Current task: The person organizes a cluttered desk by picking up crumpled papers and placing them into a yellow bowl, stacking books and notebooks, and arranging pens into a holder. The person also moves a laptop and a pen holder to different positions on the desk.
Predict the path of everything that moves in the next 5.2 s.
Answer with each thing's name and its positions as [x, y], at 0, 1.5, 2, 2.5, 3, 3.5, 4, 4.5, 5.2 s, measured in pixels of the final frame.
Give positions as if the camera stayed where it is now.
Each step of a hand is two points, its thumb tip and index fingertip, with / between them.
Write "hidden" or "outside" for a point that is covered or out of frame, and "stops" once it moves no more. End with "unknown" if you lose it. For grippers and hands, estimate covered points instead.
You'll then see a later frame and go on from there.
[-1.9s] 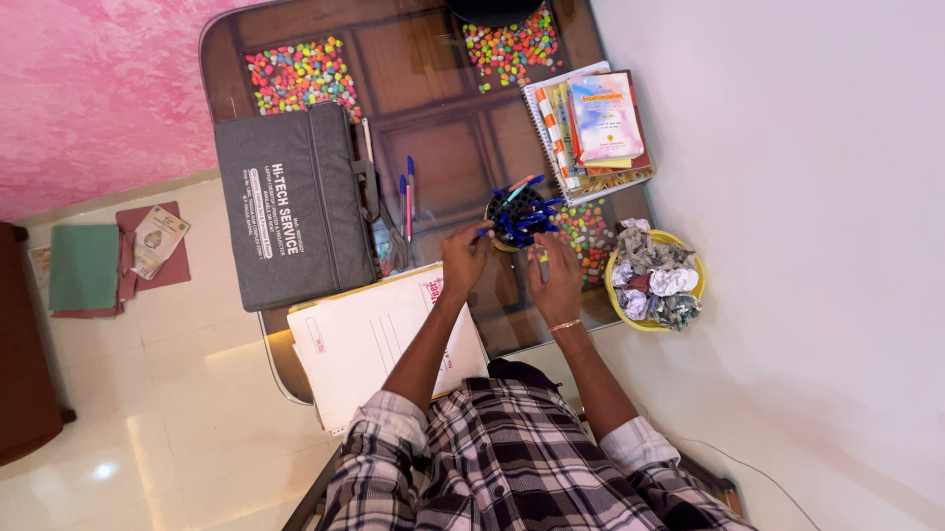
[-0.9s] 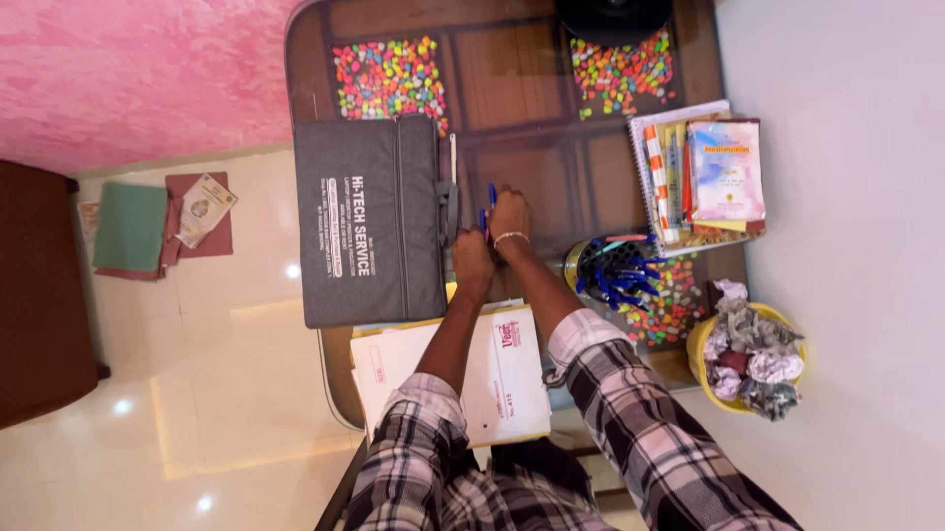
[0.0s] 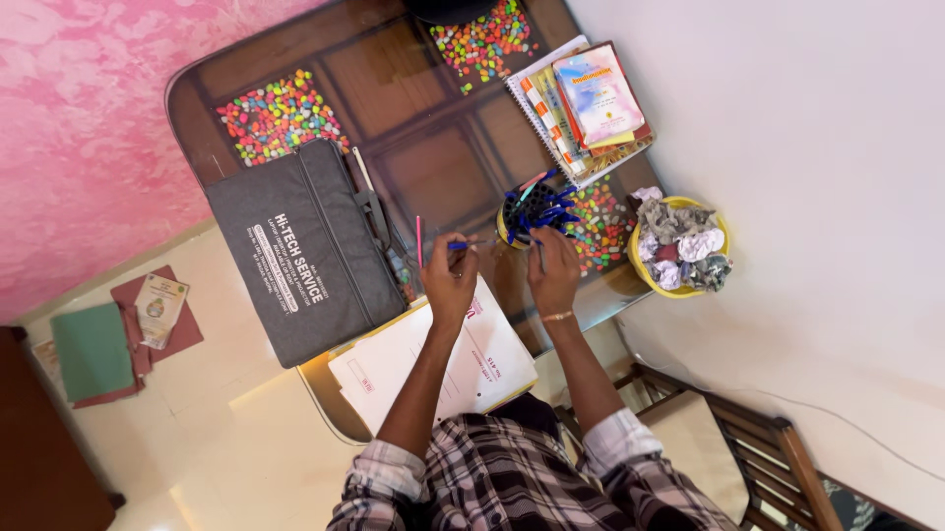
pink pen: [419, 240] hidden [410, 260] [472, 220] [497, 216] hidden hidden hidden hidden
white pen: [362, 170] [364, 169] [445, 207] [527, 223] hidden hidden hidden hidden hidden
crumpled white paper ball: [647, 196] [647, 196] [647, 196] [647, 196] [647, 196] [647, 196] [647, 196] [644, 200] [704, 211]
left hand: [472, 248]/[463, 239] [430, 270]/[425, 265] [421, 263]/[410, 261] [458, 228]/[457, 220] [486, 215]/[490, 202] [501, 228]/[504, 197] [509, 252]/[488, 212] [579, 295]/[578, 294] [636, 263]/[642, 229]
right hand: [534, 243]/[537, 231] [362, 174]/[362, 157] [442, 213]/[441, 192] [530, 226]/[535, 213] [524, 227]/[518, 202] [547, 242]/[555, 215] [562, 267]/[561, 242] [644, 195]/[657, 182] [697, 215]/[707, 198]

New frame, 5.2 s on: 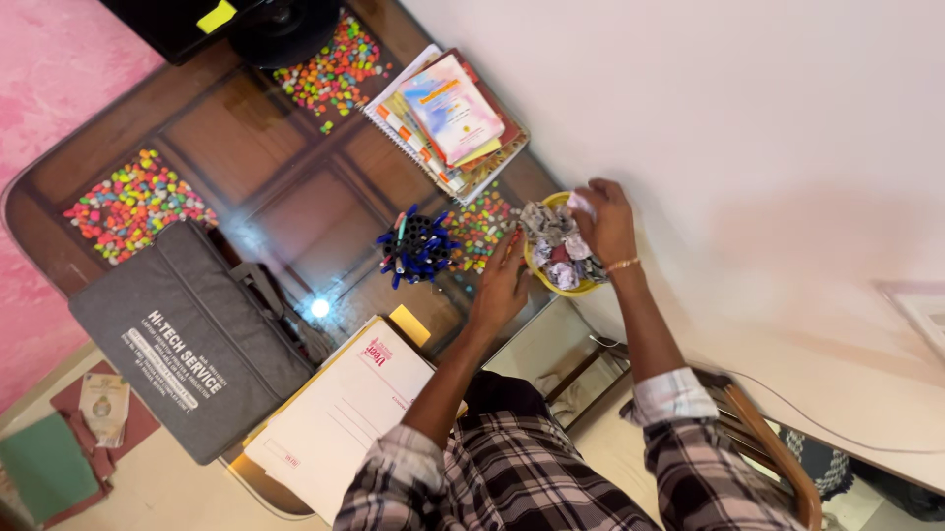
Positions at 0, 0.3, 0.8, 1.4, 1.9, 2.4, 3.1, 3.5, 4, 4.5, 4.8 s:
yellow pen holder with pens: [416, 246] [416, 246] [416, 246] [416, 246] [419, 239] [460, 228] [460, 230] [421, 216] [428, 205] stops
yellow bowl of crumpled papers: [570, 245] [570, 245] [570, 245] [570, 245] [570, 245] [570, 245] [560, 241] [554, 225] [540, 207] stops
left hand: [525, 272]/[522, 237] [567, 274]/[560, 229] [565, 263]/[552, 224] [495, 282]/[493, 265] [403, 277]/[383, 242] [443, 266]/[426, 235] [471, 264]/[425, 216] [443, 246]/[382, 215] [443, 239]/[385, 206] [431, 276]/[355, 230] [307, 394]/[256, 386]
right hand: [574, 211]/[578, 191] [574, 237]/[574, 212] [561, 237]/[566, 209] [543, 255]/[543, 230] [444, 282]/[450, 232] [473, 287]/[488, 239] [561, 296]/[583, 267] [554, 283]/[571, 251] [538, 267]/[559, 234] [506, 290]/[512, 264] [425, 360]/[421, 339]

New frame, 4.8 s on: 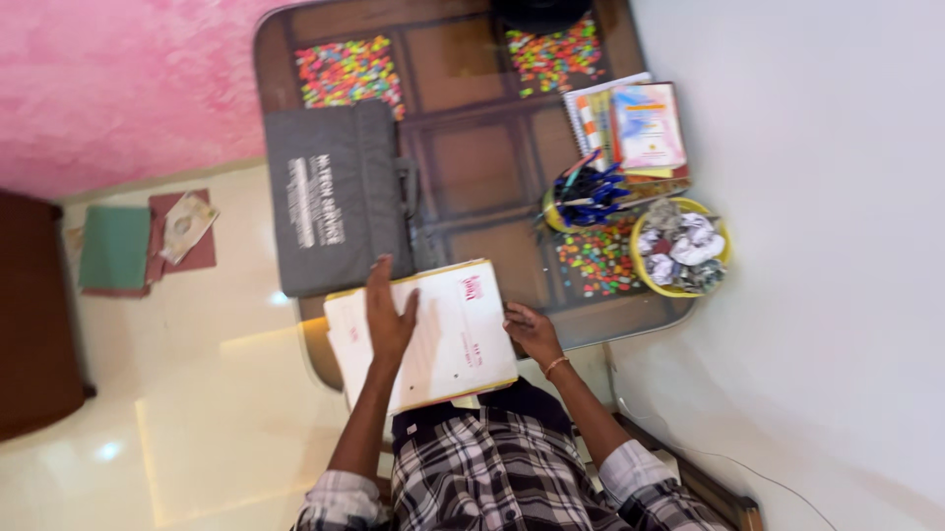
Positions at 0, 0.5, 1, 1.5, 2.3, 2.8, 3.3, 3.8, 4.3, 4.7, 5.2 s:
grey laptop bag: [337, 199] [337, 199] [318, 194] [299, 122] [299, 125] [299, 125] [299, 125] [299, 125] [299, 125] [307, 114] [330, 107]
stack of white paper files: [422, 336] [401, 348] [400, 348] [400, 348] [400, 340] [420, 343] [416, 337] [413, 331] [415, 328] [421, 320] [421, 320]
left hand: [415, 291]/[385, 260] [312, 328]/[289, 296] [314, 287]/[306, 249] [300, 212]/[290, 174] [355, 325]/[349, 290] [356, 335]/[356, 293] [356, 321]/[358, 279] [355, 315]/[350, 287] [347, 297]/[339, 268] [295, 226]/[255, 180] [276, 193]/[273, 145]
right hand: [504, 323]/[507, 305] [434, 318]/[439, 285] [349, 279]/[333, 241] [340, 204]/[319, 165] [420, 395]/[456, 384] [410, 382]/[428, 381] [402, 377]/[415, 374] [400, 375]/[417, 375] [418, 345]/[442, 348] [366, 192]/[381, 166] [358, 159]/[402, 148]

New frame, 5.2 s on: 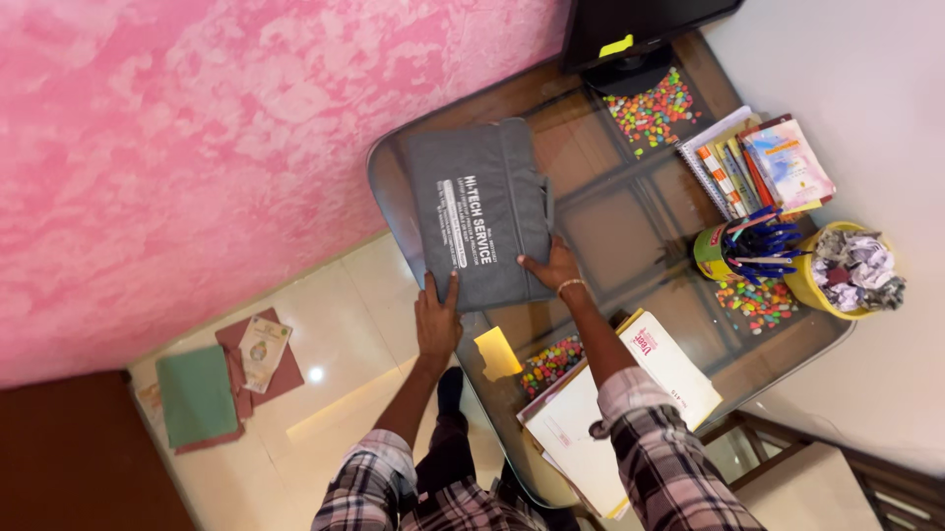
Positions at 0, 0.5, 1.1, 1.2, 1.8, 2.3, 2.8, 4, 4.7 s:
grey laptop bag: [477, 215] [483, 170] [459, 155] stops
stack of white paper files: [620, 413] [620, 413] [620, 413] [620, 413] [612, 422] [602, 418] [595, 399] [512, 342] [513, 336]
left hand: [456, 317]/[454, 272] [389, 190]/[406, 164] [431, 272]/[434, 252] [466, 315]/[469, 300] [556, 460]/[550, 430] [554, 441]/[538, 395] [545, 420]/[518, 398] [527, 441]/[504, 391] [516, 433]/[502, 388]
right hand: [519, 260]/[550, 237] [461, 231]/[485, 228] [472, 259]/[474, 251] [514, 304]/[516, 294] [631, 471]/[659, 455] [616, 474]/[627, 466] [612, 455]/[630, 445] [578, 413]/[566, 358] [583, 407]/[569, 360]

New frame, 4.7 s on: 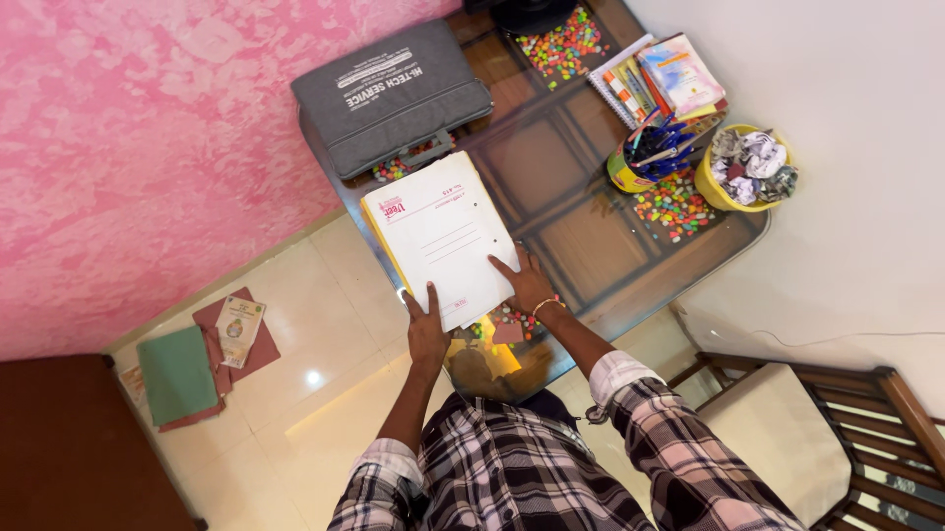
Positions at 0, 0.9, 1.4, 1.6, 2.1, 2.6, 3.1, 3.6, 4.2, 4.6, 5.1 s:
stack of white paper files: [442, 242] [460, 230] stops
yellow pen holder with pens: [650, 156] [650, 156] [656, 159] [647, 188] [607, 259] [571, 289] [597, 282] [615, 278] [598, 258] [617, 214] [665, 197]
left hand: [448, 329]/[429, 283] [611, 221]/[588, 174] [670, 176]/[655, 133] [654, 212]/[642, 167] [605, 297]/[589, 252] [567, 330]/[548, 286] [596, 313]/[578, 276] [601, 296]/[595, 266] [584, 289]/[577, 257] [608, 237]/[602, 202] [665, 209]/[660, 172]
right hand: [510, 303]/[490, 256] [671, 205]/[695, 167] [679, 195]/[687, 160] [676, 224]/[684, 184] [629, 289]/[644, 245] [584, 322]/[609, 279] [616, 316]/[641, 270] [630, 312]/[654, 271] [627, 291]/[642, 243] [645, 246]/[660, 206] [687, 234]/[709, 194]

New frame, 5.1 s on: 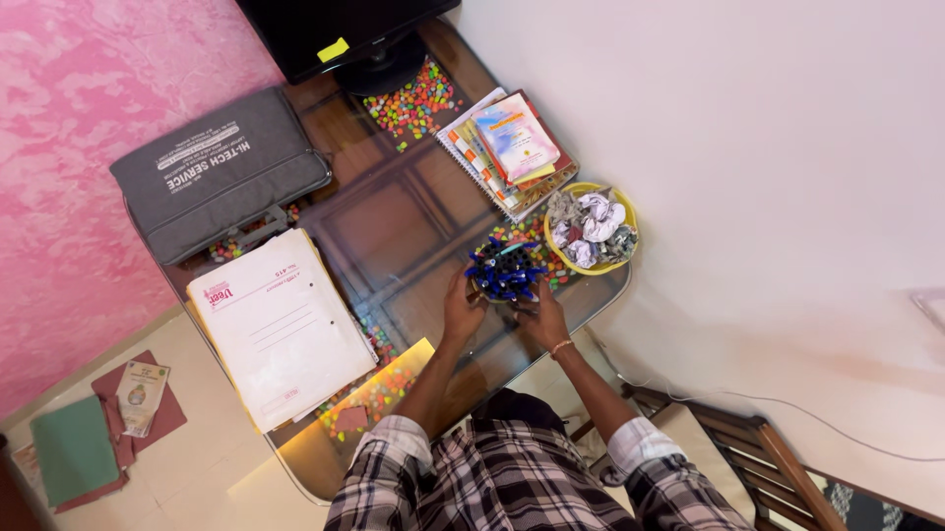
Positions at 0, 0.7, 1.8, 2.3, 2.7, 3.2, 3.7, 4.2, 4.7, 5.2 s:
stack of books and notebooks: [508, 150] [508, 150] [513, 151] [525, 159] [525, 157] [493, 165] [364, 237] [297, 319] stops
left hand: [485, 296]/[474, 260] [483, 308]/[469, 268] [499, 186]/[489, 176] [499, 161]/[486, 182] [516, 158]/[505, 164] [485, 164]/[461, 164] [328, 256]/[315, 247] [233, 342]/[239, 330] [245, 353]/[225, 343] [223, 354]/[215, 347]
right hand: [518, 315]/[537, 272] [525, 320]/[533, 287] [546, 155]/[555, 133] [538, 143]/[554, 121] [541, 148]/[550, 127] [507, 148]/[521, 127] [345, 237]/[361, 200] [242, 332]/[285, 296] [246, 342]/[274, 312] [291, 325]/[310, 312]

